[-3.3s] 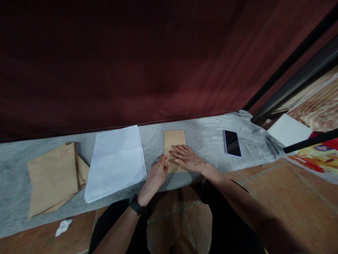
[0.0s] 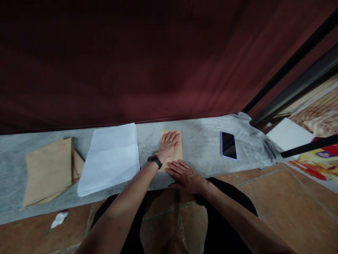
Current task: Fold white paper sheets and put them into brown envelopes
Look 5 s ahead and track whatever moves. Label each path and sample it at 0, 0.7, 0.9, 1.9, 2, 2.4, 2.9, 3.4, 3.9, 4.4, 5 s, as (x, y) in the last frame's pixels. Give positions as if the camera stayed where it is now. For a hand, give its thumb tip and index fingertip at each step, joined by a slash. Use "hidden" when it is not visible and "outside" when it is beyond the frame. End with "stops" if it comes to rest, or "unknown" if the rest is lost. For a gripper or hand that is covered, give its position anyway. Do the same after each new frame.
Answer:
left hand: (178, 143)/(179, 135) (169, 172)/(171, 160) (169, 181)/(170, 165) (167, 184)/(171, 169) (166, 183)/(170, 169) (168, 184)/(171, 169) (170, 186)/(171, 170) (174, 186)/(174, 169) (179, 185)/(181, 169) (178, 185)/(182, 170) (175, 163)/(178, 156)
right hand: (172, 188)/(166, 171) (173, 181)/(169, 169) (173, 181)/(169, 167) (176, 178)/(176, 165) (177, 177)/(176, 165) (177, 178)/(176, 165) (175, 178)/(175, 164) (174, 174)/(170, 165) (176, 146)/(174, 138) (176, 147)/(175, 138) (179, 179)/(175, 166)

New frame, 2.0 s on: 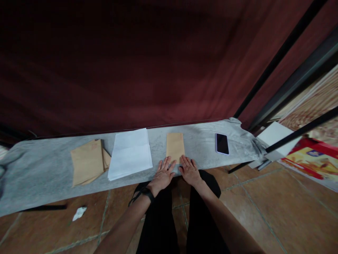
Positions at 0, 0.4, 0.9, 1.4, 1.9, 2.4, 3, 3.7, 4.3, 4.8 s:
left hand: (173, 173)/(176, 162) (174, 174)/(176, 162) (176, 175)/(176, 162) (179, 175)/(178, 162) (182, 174)/(184, 161) (182, 174)/(184, 162) (179, 157)/(182, 152) (183, 142)/(184, 135) (182, 162)/(182, 152) (180, 175)/(179, 161)
right hand: (181, 168)/(180, 159) (181, 168)/(180, 158) (180, 168)/(179, 157) (179, 164)/(175, 158) (179, 145)/(178, 139) (180, 146)/(179, 139) (182, 169)/(179, 159) stops

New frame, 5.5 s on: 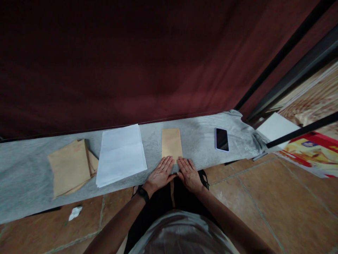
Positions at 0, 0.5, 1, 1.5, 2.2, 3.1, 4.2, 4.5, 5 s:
brown envelope: (172, 145) (172, 144) (172, 146) (172, 144) (171, 144) (165, 147) stops
left hand: (175, 176)/(175, 162) (174, 176)/(175, 164) (173, 175)/(177, 163) (174, 175)/(177, 164) (173, 166)/(174, 156) (169, 163)/(170, 168) (171, 142)/(172, 135) (171, 162)/(174, 154) (169, 176)/(169, 163)
right hand: (179, 173)/(177, 161) (172, 163)/(170, 154) (175, 141)/(176, 134) (174, 156)/(174, 147) (181, 151)/(176, 150) (178, 172)/(175, 162) (176, 171)/(173, 162) stops

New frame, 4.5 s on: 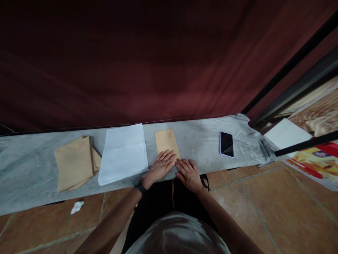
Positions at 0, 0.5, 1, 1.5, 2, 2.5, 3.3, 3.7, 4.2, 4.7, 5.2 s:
brown envelope: (167, 146) (167, 147) (166, 147) (167, 149) (167, 149) (167, 148) (187, 141) stops
left hand: (173, 164)/(177, 156) (171, 179)/(171, 165) (170, 180)/(170, 165) (169, 180)/(164, 166) (164, 169)/(165, 162) unknown
right hand: (178, 174)/(175, 164) (177, 173)/(174, 164) (172, 176)/(170, 165) (174, 174)/(174, 163) (174, 172)/(174, 163) (173, 169)/(173, 160) (188, 153)/(190, 156) (190, 155)/(194, 158) (190, 157)/(192, 157) (191, 161)/(189, 160) (184, 161)/(183, 153)

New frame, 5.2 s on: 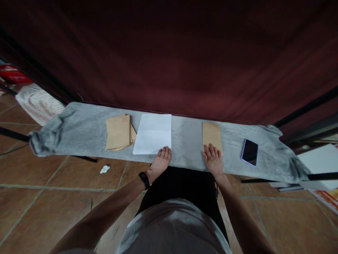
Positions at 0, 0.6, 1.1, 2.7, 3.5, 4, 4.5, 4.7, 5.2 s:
brown envelope: (212, 138) (212, 138) (212, 138) (213, 139) (213, 139) (214, 138) (219, 139) stops
white paper sheet: hidden hidden hidden hidden hidden (156, 132) (163, 132) (175, 133) (190, 141)
left hand: (164, 158)/(172, 151) (159, 150)/(154, 140) (153, 143)/(142, 136) (148, 140)/(140, 132) (145, 137)/(139, 130) (142, 136)/(141, 130) (150, 136)/(150, 129) (162, 136)/(161, 129) (178, 149)/(180, 141)
right hand: (204, 154)/(204, 147) (204, 154)/(205, 146) (211, 151)/(214, 145) (176, 146)/(178, 142) (170, 151)/(172, 144) (202, 149)/(203, 143) (204, 148)/(206, 142) (200, 147)/(198, 143) (207, 152)/(207, 146)

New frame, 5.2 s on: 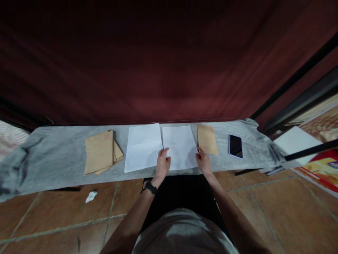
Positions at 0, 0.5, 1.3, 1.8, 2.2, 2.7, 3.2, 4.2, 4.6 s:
stack of white paper: (144, 147) (144, 147) (144, 147) (144, 147) (140, 147) (136, 148) stops
left hand: (168, 158)/(170, 149) (170, 158)/(171, 149) (185, 166)/(182, 156) (168, 153)/(169, 147) (162, 154)/(165, 150) (158, 156)/(163, 150) (168, 156)/(168, 148) (166, 157)/(167, 150) (179, 164)/(180, 155)
right hand: (198, 155)/(197, 149) (196, 158)/(195, 151) (188, 163)/(187, 154) (188, 163)/(187, 154) (188, 163)/(187, 154) (188, 162)/(187, 154) (190, 160)/(190, 152) (201, 154)/(200, 147) (182, 163)/(180, 155)

